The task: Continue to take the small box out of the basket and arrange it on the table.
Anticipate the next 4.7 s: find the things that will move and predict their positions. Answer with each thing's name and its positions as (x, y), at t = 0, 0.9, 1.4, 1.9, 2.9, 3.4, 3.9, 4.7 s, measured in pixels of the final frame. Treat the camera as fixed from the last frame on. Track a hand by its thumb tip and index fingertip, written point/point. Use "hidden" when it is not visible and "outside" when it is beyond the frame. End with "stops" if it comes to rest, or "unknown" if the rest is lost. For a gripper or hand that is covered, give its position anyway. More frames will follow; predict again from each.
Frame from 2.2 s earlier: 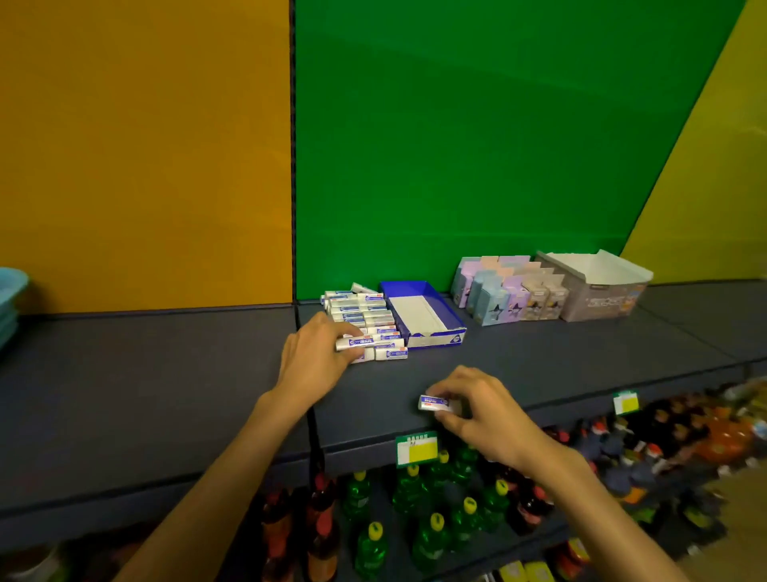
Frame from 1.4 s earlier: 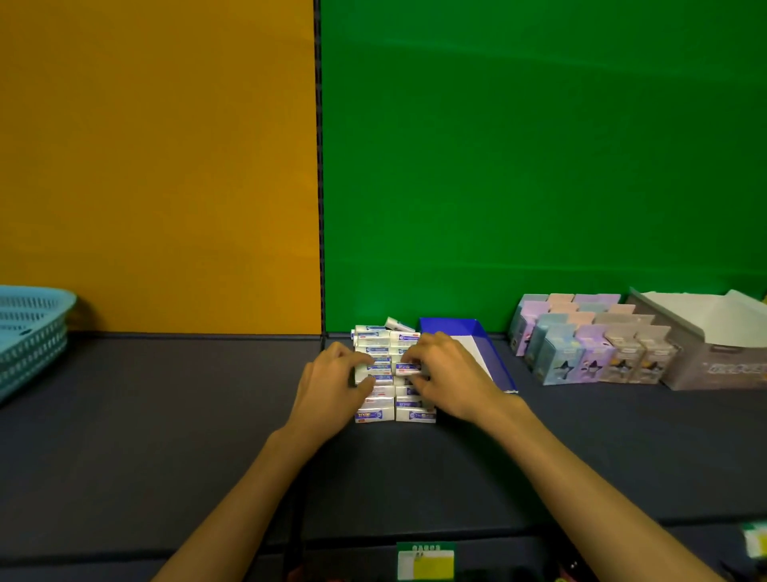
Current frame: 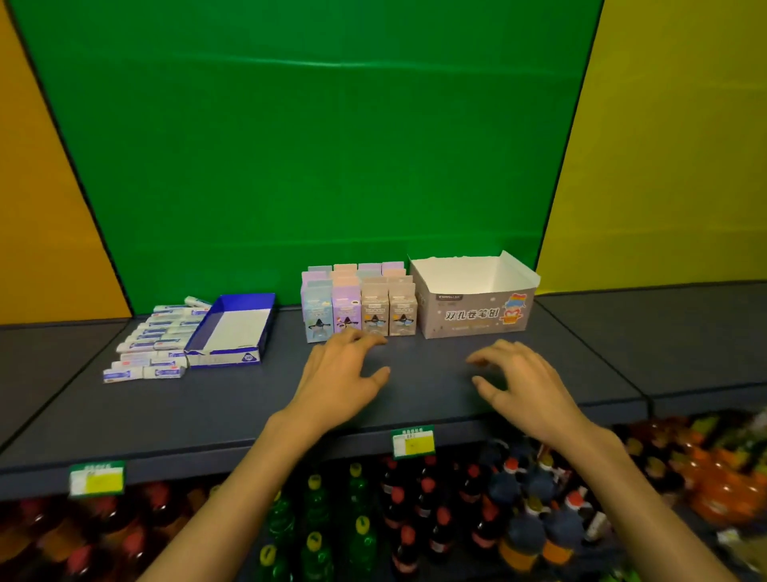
small brown box: (375, 314) (375, 314) (375, 297) (367, 241) (465, 253) (478, 266) (499, 284) (497, 287)
small brown box: (403, 313) (403, 313) (407, 310) (398, 296) (490, 270) (494, 274) hidden hidden
left hand: (388, 366)/(385, 334) (385, 320)/(376, 274) (382, 302)/(371, 276) (370, 236)/(350, 223) (472, 254)/(459, 235) (484, 267)/(474, 247) (503, 285)/(494, 264) (452, 248)/(441, 234)
right hand: (475, 379)/(468, 360) (416, 286)/(407, 268) (406, 299)/(403, 277) (396, 299)/(394, 277) (487, 271)/(485, 253) (491, 263)/(486, 246) (512, 245)/(510, 234) (472, 241)/(466, 232)

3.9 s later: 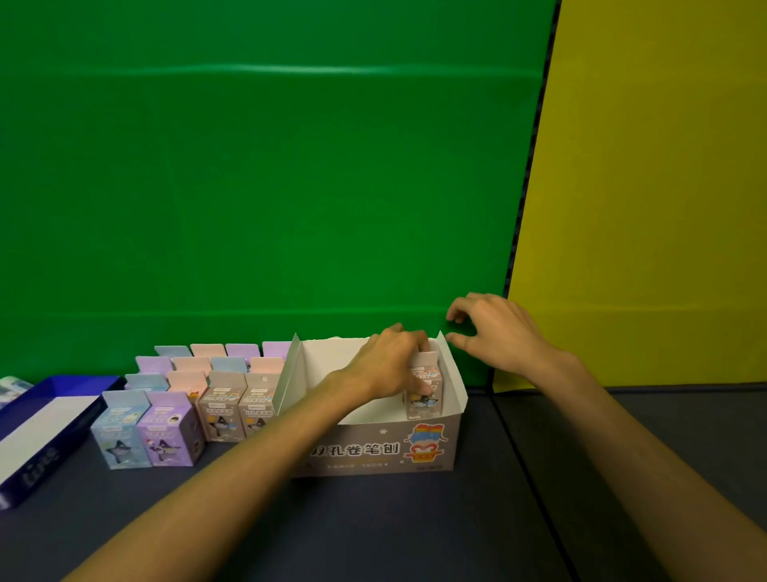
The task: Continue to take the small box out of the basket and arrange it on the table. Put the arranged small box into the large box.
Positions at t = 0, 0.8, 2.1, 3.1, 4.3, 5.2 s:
small blue box: (122, 434) (122, 434) (56, 410) (329, 351) (347, 368) (347, 368)
small purple box: (170, 433) (170, 433) (143, 442) (377, 365) stops
left hand: (430, 392)/(422, 355) (327, 342)/(323, 315) (52, 416)/(36, 377) (331, 355)/(328, 318) (314, 323)/(306, 303) (217, 421)/(230, 375)
right hand: (444, 332)/(447, 312) (366, 330)/(365, 313) (139, 445)/(154, 402) (380, 367)/(382, 341) (353, 335)/(356, 318) (251, 403)/(259, 366)

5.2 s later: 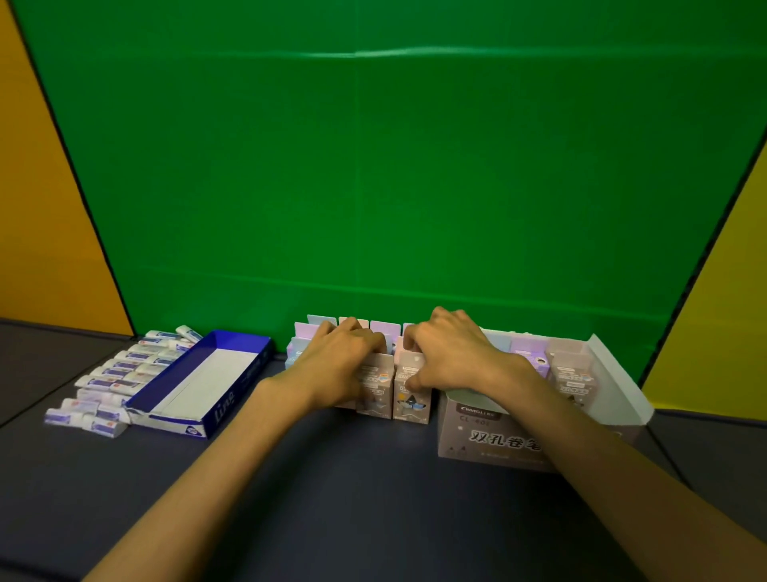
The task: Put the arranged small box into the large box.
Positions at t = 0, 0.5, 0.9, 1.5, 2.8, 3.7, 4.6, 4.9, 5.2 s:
small brown box: (375, 386) (364, 318) (402, 244) (488, 303) (587, 395) hidden hidden hidden hidden
small brown box: (412, 391) (400, 390) (431, 324) (553, 326) (641, 323) (603, 391) (589, 402) stops
left hand: (371, 392)/(382, 350) (371, 327)/(360, 292) (403, 245)/(384, 218) (492, 309)/(480, 279) (583, 414)/(582, 376) (516, 331)/(507, 314) (506, 346)/(500, 321) (485, 341)/(474, 305) (385, 349)/(383, 310)
right hand: (406, 380)/(410, 346) (400, 392)/(408, 361) (435, 325)/(434, 302) (552, 332)/(553, 308) (638, 330)/(645, 301) (605, 413)/(602, 377) (583, 413)/(582, 379) (541, 360)/(532, 333) (474, 346)/(467, 323)

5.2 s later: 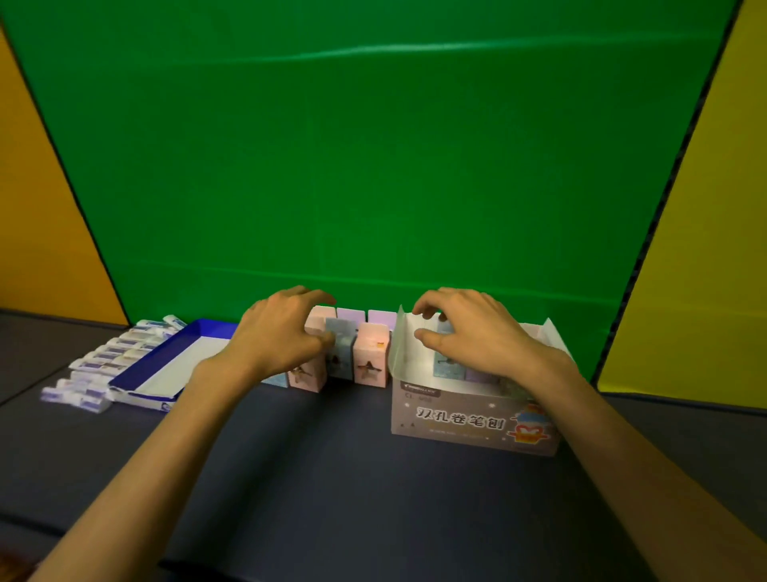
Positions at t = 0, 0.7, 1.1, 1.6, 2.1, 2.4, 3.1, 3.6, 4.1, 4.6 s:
small blue box: (277, 378) (245, 357) (231, 359) (219, 276) (373, 287) (443, 338) (449, 365) (448, 373) stops
small pink box: (307, 370) (266, 359) (268, 361) (253, 307) (442, 300) (521, 304) (535, 313) (441, 288) (414, 310) (409, 337)
left hand: (333, 331)/(335, 296) (259, 370)/(265, 325) (244, 370)/(252, 340) (243, 284)/(238, 256) (387, 294)/(379, 264) (445, 340)/(442, 307) (449, 368)/(451, 329) (388, 298)/(382, 272) (353, 301)/(350, 276) (340, 311)/(339, 288)
right hand: (414, 328)/(412, 308) (294, 357)/(306, 317) (288, 367)/(295, 334) (287, 315)/(301, 294) (457, 309)/(464, 283) (519, 311)/(527, 287) (526, 320)/(531, 294) (448, 298)/(454, 269) (424, 317)/(421, 289) (410, 338)/(414, 301)

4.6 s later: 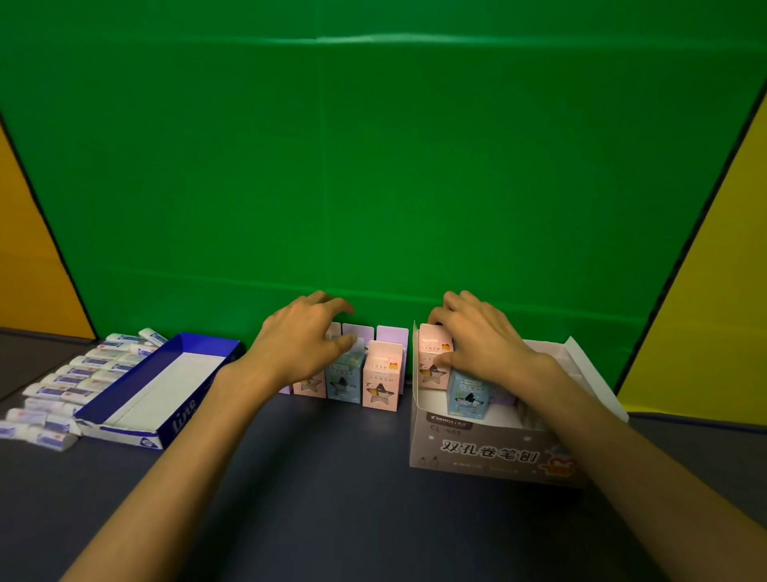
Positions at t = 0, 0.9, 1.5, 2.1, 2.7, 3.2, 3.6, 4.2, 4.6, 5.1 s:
small blue box: (345, 374) (345, 374) (326, 355) (321, 273) (388, 289) (385, 303) (399, 309) (474, 385) (473, 394) (475, 394)
small pink box: (382, 378) (382, 378) (378, 381) (395, 289) (456, 340) (437, 370) (433, 377) (433, 388) stops
left hand: (357, 330)/(351, 303) (348, 381)/(352, 324) (333, 365)/(316, 329) (327, 270)/(307, 236) (396, 289)/(382, 252) (396, 305)/(382, 265) (410, 311)/(393, 273) (484, 393)/(481, 351) (477, 408)/(474, 366) (488, 398)/(485, 348)
right hand: (429, 358)/(432, 317) (382, 338)/(391, 314) (376, 395)/(387, 355) (394, 292)/(405, 261) (462, 346)/(463, 314) (434, 375)/(433, 341) (427, 379)/(431, 337) (522, 332)/(527, 301) (521, 346)/(523, 315) (517, 342)/(518, 312)

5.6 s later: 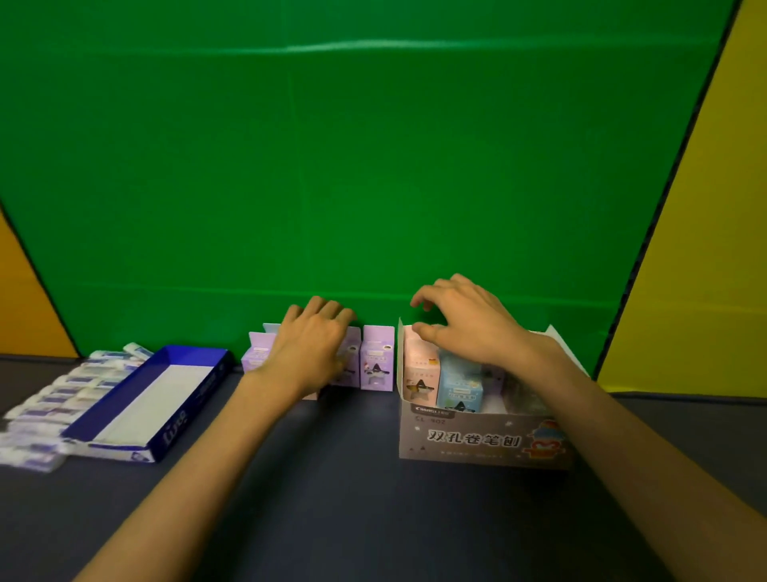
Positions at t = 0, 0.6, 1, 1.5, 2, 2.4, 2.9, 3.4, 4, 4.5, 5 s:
small purple box: (349, 361) (344, 364) (305, 328) (286, 306) (380, 263) (451, 284) (482, 292) (501, 341) (512, 359) (508, 368) (504, 385)
small purple box: (378, 360) (378, 360) (365, 362) (347, 352) (447, 279) (505, 316) (505, 343) (503, 391) (504, 402) stops
left hand: (351, 351)/(353, 312) (344, 361)/(342, 336) (321, 328)/(305, 296) (302, 304)/(285, 279) (393, 264)/(377, 232) (464, 285)/(450, 251) (494, 294)/(480, 258) (513, 346)/(502, 307) (524, 368)/(516, 329) (518, 373)/(511, 334) (507, 394)/(495, 350)
right hand: (412, 321)/(410, 296) (380, 326)/(382, 304) (377, 346)/(387, 329) (351, 358)/(362, 327) (450, 277)/(456, 259) (495, 319)/(490, 288) (486, 347)/(477, 314) (492, 364)/(498, 345) (509, 342)/(508, 331) (522, 332)/(515, 320) (510, 330)/(507, 316)

